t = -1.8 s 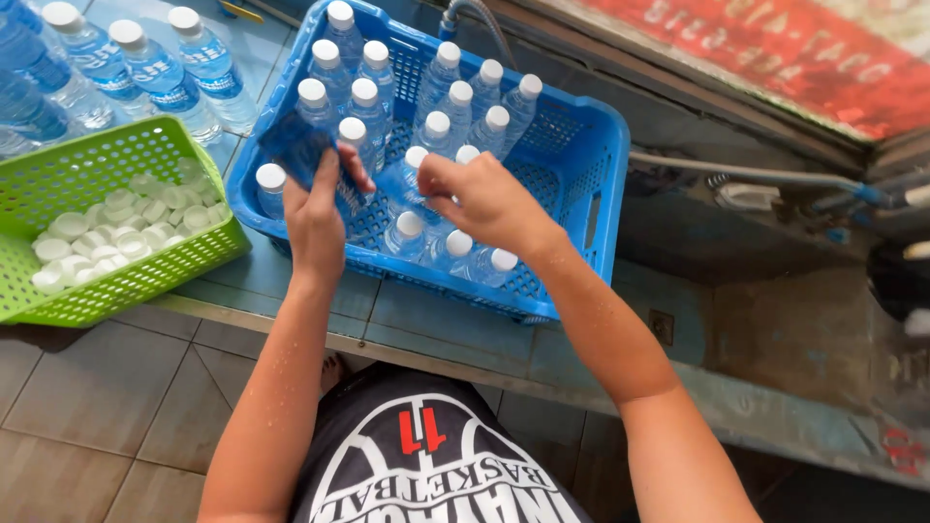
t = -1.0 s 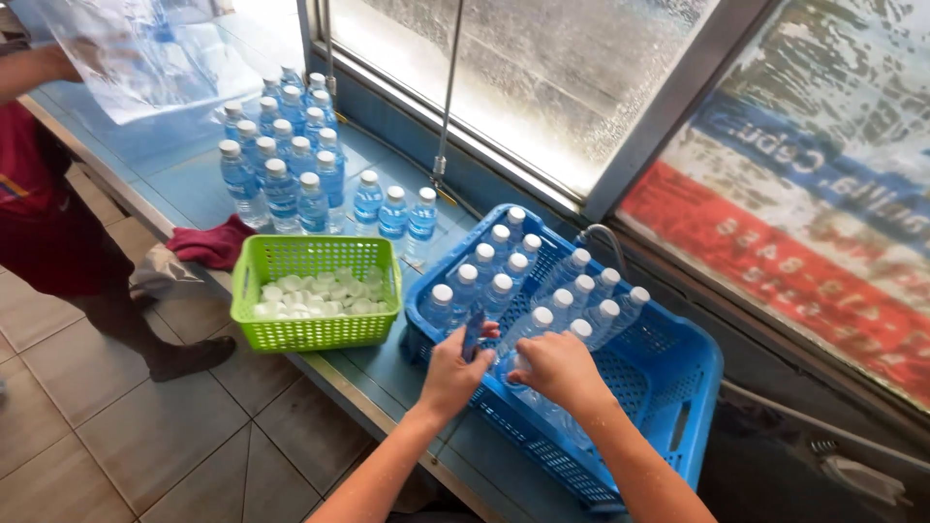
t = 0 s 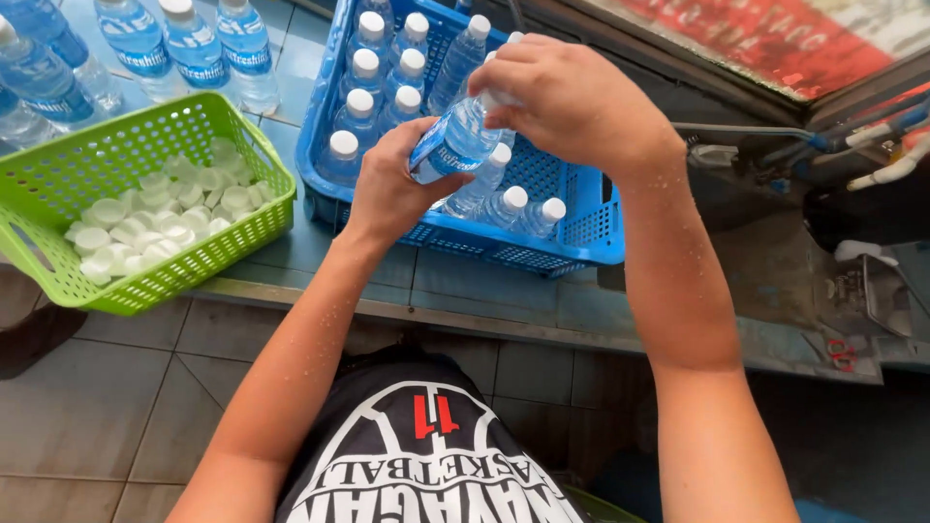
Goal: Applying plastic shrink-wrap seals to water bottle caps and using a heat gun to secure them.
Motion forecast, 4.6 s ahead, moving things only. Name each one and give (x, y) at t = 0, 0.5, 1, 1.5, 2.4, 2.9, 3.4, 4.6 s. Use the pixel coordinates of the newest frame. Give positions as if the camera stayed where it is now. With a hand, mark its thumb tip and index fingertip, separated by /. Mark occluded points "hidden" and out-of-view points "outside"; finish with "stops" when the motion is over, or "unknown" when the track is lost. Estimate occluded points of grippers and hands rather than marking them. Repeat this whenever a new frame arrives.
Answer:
stack of blue plastic label sleeves: (423, 151) (374, 160) (364, 171) (416, 116) (436, 103) (445, 123) (396, 92) (418, 36)
white-capped water bottle: (462, 139) (438, 161) hidden hidden hidden hidden hidden hidden
white-capped water bottle: (469, 140) (469, 140) (469, 140) (469, 140) (454, 117) (477, 113) (455, 129) (438, 163)
blue plastic label sleeve: (452, 150) (435, 163) hidden hidden hidden hidden hidden hidden
blue plastic label sleeve: hidden hidden (405, 171) (493, 79) (452, 114) (468, 122) (453, 134) (432, 170)
left hand: (470, 177)/(447, 124) (387, 160)/(417, 175) (424, 144)/(394, 143) (447, 97)/(448, 111) (480, 131)/(453, 72) (501, 153)/(467, 92) (428, 84)/(420, 76) (451, 27)/(449, 45)
right hand: (490, 122)/(481, 91) (449, 148)/(437, 118) (420, 166)/(413, 160) (500, 87)/(507, 71) (457, 116)/(468, 96) (496, 98)/(487, 72) (484, 113)/(463, 89) (508, 57)/(482, 58)

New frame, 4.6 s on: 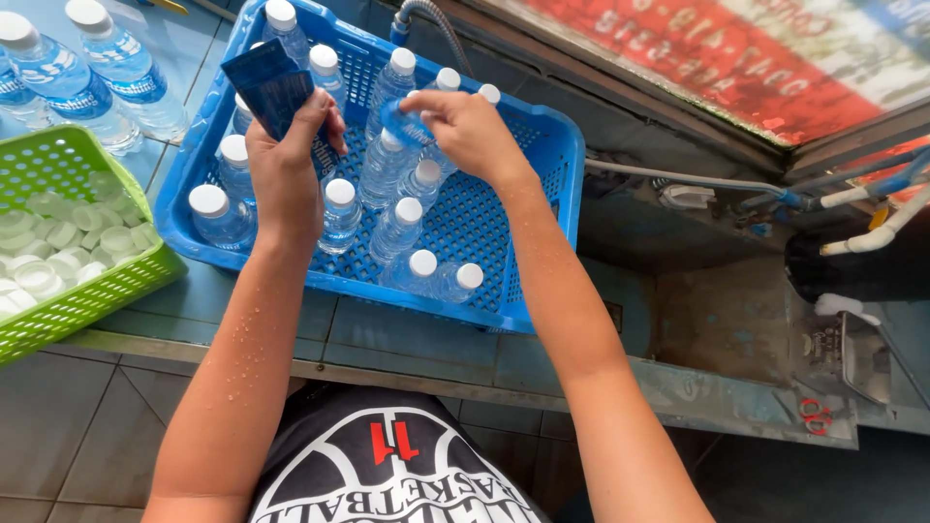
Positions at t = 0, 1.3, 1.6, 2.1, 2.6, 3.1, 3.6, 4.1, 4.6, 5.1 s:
stack of blue plastic label sleeves: (283, 102) (356, 112) (275, 66) (257, 60) (337, 17) (356, 32) (399, 74) (398, 79) (330, 33) (328, 29)
white-capped water bottle: (381, 169) (393, 106) (379, 127) (359, 172) stops
white-capped water bottle: (407, 149) (407, 149) (407, 149) (407, 149) (407, 149) (404, 147) (406, 104) (415, 104) (395, 131) (371, 127)
blue plastic label sleeve: (405, 123) (376, 119) (370, 135) (341, 178) hidden hidden hidden hidden hidden hidden
blue plastic label sleeve: hidden hidden hidden (307, 90) (450, 70) (409, 137) (413, 81) (424, 96) (396, 133) hidden
left hand: (324, 93)/(326, 110) (418, 151)/(379, 73) (307, 79)/(329, 82) (317, 69)/(312, 66) (381, 22)/(381, 52) (393, 53)/(401, 50) (447, 115)/(423, 59) (444, 129)/(430, 67) (349, 33)/(374, 47) (385, 46)/(377, 53)
right hand: (424, 112)/(397, 110) (412, 67)/(401, 34) (394, 97)/(386, 62) (363, 88)/(356, 85) (458, 79)/(467, 71) (408, 129)/(435, 120) (416, 56)/(445, 60) (436, 52)/(442, 30) (396, 105)/(397, 89) (365, 62)/(385, 62)

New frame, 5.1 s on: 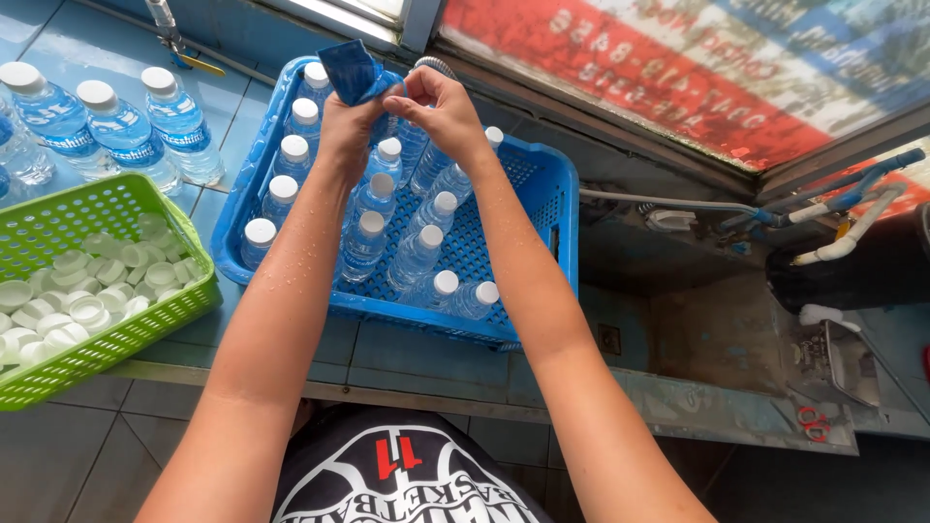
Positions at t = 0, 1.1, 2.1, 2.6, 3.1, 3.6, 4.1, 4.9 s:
stack of blue plastic label sleeves: (350, 76) (394, 62) (394, 69) (344, 35) (384, 39) (398, 49) (403, 51) (435, 70)
white-capped water bottle: hidden (411, 109) (420, 73) (397, 108) (393, 118) hidden hidden hidden
white-capped water bottle: (432, 167) (432, 167) (432, 167) (432, 167) (432, 167) (432, 167) (438, 149) (448, 128)
blue plastic label sleeve: (381, 84) (407, 81) (420, 75) (398, 113) hidden hidden hidden hidden
blue plastic label sleeve: hidden hidden hidden hidden (413, 61) (477, 106) (446, 126) (453, 112)
left hand: (398, 88)/(390, 94) (419, 84)/(412, 63) (435, 104)/(419, 57) (360, 31)/(379, 38) (423, 57)/(414, 62) (426, 51)/(428, 78) (433, 62)/(431, 76) (459, 115)/(463, 77)
right hand: (383, 101)/(399, 101) (410, 86)/(421, 75) (428, 43)/(429, 23) (412, 89)/(401, 75) (411, 69)/(423, 62) (480, 102)/(482, 98) (447, 114)/(450, 111) (460, 92)/(479, 91)

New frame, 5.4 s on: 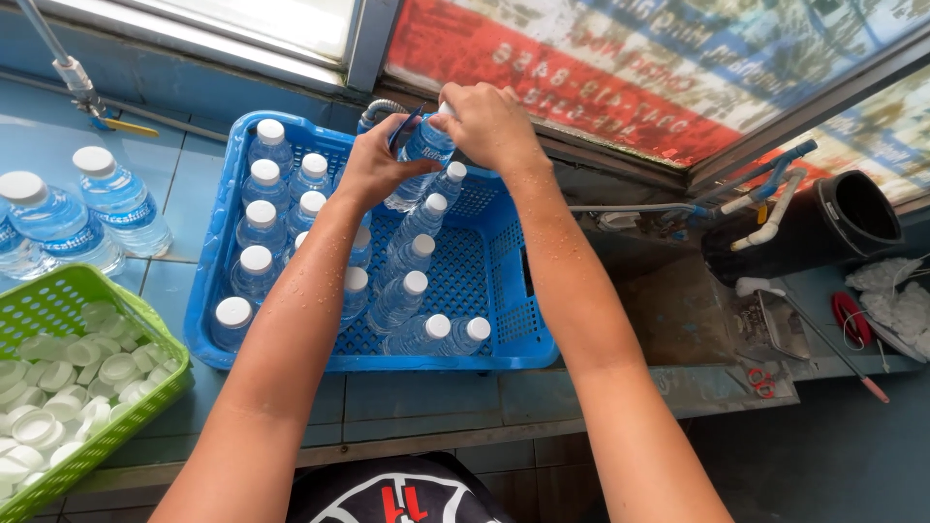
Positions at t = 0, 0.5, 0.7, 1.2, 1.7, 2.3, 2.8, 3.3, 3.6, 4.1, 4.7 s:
stack of blue plastic label sleeves: (404, 131) (405, 137) (405, 138) (356, 98) (392, 95) (399, 139) (417, 172) (433, 159) (421, 161) (355, 175) (389, 171)
white-capped water bottle: (421, 154) (430, 151) (431, 152) (391, 176) hidden hidden hidden hidden hidden hidden hidden
white-capped water bottle: (423, 219) (423, 219) (423, 219) (423, 219) (423, 219) (423, 219) (428, 209) (456, 171) (452, 169) (384, 205) hidden
blue plastic label sleeve: (424, 148) (433, 148) (432, 152) (390, 180) hidden hidden hidden hidden hidden hidden hidden
blue plastic label sleeve: hidden hidden hidden (381, 127) (418, 122) (420, 210) (427, 188) (459, 168) (455, 166) (386, 212) hidden
left hand: (442, 167)/(425, 128) (437, 175)/(426, 129) (437, 174)/(428, 139) (393, 103)/(395, 116) (430, 115)/(421, 115) (429, 142)/(419, 163) (438, 209)/(435, 173) (479, 188)/(458, 158) (469, 190)/(448, 159) (374, 165)/(376, 161) (439, 164)/(421, 167)
right hand: (430, 117)/(447, 110) (451, 119)/(448, 104) (456, 117)/(450, 103) (399, 167)/(398, 150) (430, 119)/(432, 120) (444, 200)/(414, 199) (413, 182)/(433, 167) (451, 129)/(470, 115) (461, 133)/(457, 115) (380, 196)/(372, 173) (449, 194)/(455, 176)

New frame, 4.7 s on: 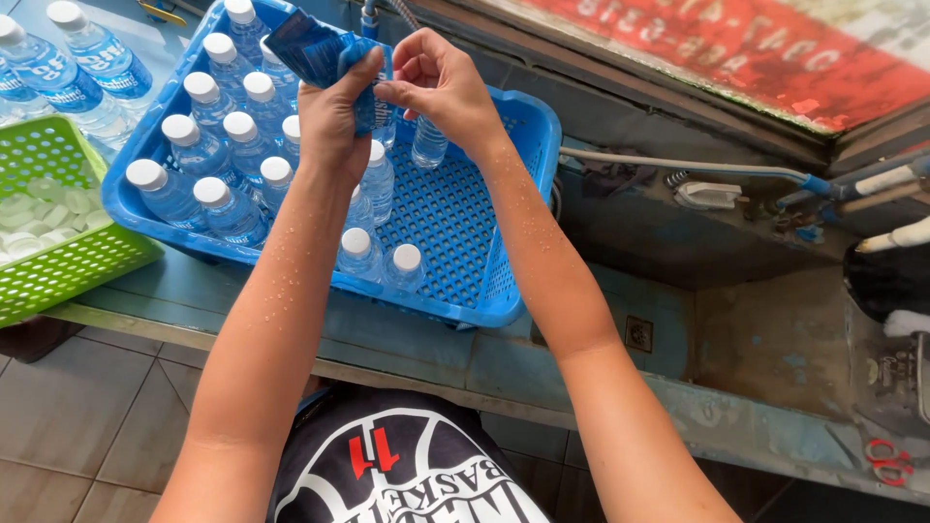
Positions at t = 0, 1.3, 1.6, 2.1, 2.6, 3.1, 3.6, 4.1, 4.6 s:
stack of blue plastic label sleeves: (312, 55) (316, 104) (346, 97) (337, 94) (333, 103) (209, 104) (263, 93) (228, 133) (306, 182)
white-capped water bottle: (376, 182) (377, 176) (377, 128) (383, 108) (383, 119) (358, 152) (343, 167) (343, 167) hidden
blue plastic label sleeve: (366, 76) (371, 154) (369, 113) (383, 106) (382, 118) (356, 158) hidden hidden hidden
blue plastic label sleeve: hidden hidden hidden hidden hidden hidden (321, 111) (355, 189) (352, 198)
left hand: (378, 56)/(363, 61) (348, 144)/(356, 112) (405, 125)/(365, 78) (404, 136)/(371, 90) (387, 148)/(348, 140) (222, 83)/(239, 82) (324, 99)/(314, 116) (240, 120)/(280, 120) (348, 208)/(331, 153)
right hand: (372, 90)/(391, 71) (368, 150)/(376, 128) (355, 72)/(382, 53) (362, 51)/(361, 19) (377, 58)/(367, 20) (344, 138)/(348, 121) (321, 123)/(345, 113) (366, 178)/(342, 193) (340, 180)/(356, 161)

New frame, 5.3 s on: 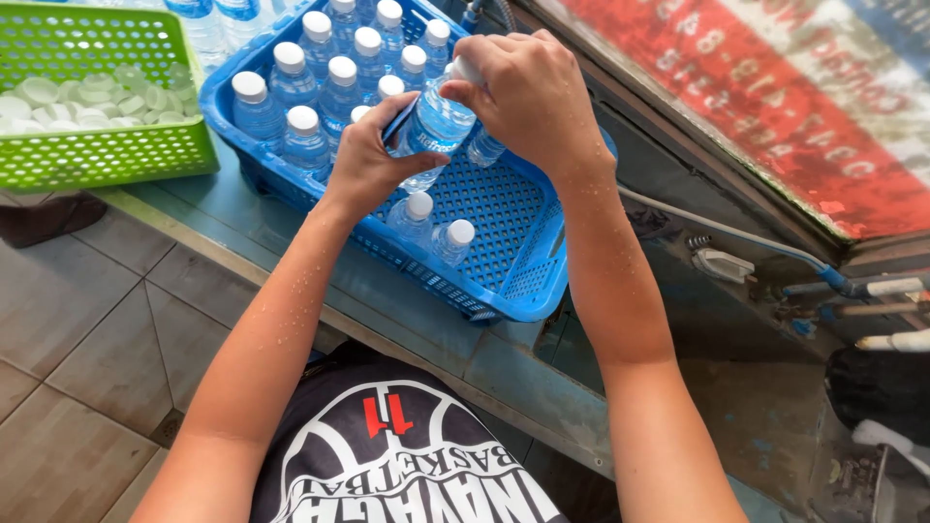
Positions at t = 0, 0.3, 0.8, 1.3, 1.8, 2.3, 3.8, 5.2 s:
stack of blue plastic label sleeves: (398, 123) (336, 116) (327, 109) (331, 144) (349, 183) (381, 170) (385, 167) (389, 154)
white-capped water bottle: (437, 123) (414, 150) (408, 151) (402, 153) (402, 153) hidden hidden hidden
white-capped water bottle: (413, 219) (413, 219) (413, 219) (413, 219) (412, 208) (413, 162) (406, 156) hidden
white-capped water bottle: (452, 244) (452, 244) (452, 244) (452, 244) (452, 244) (452, 244) (452, 244) (445, 196)
blue plastic label sleeve: (436, 128) (412, 153) hidden hidden hidden hidden hidden hidden
blue plastic label sleeve: hidden hidden (381, 126) (428, 186) (405, 208) (404, 171) hidden hidden
blue plastic label sleeve: hidden hidden hidden hidden hidden hidden (482, 207) (444, 198)
left hand: (448, 159)/(427, 99) (344, 106)/(383, 119) (388, 117)/(371, 105) (345, 129)/(379, 131) (387, 204)/(387, 168) (435, 203)/(402, 129) (415, 179)/(423, 176) (416, 168)/(426, 159)
right hand: (435, 91)/(467, 63) (410, 132)/(430, 105) (383, 142)/(403, 127) (435, 180)/(423, 170) (410, 209)/(418, 188) (411, 148)/(433, 124) (498, 210)/(489, 195) (454, 180)/(465, 151)

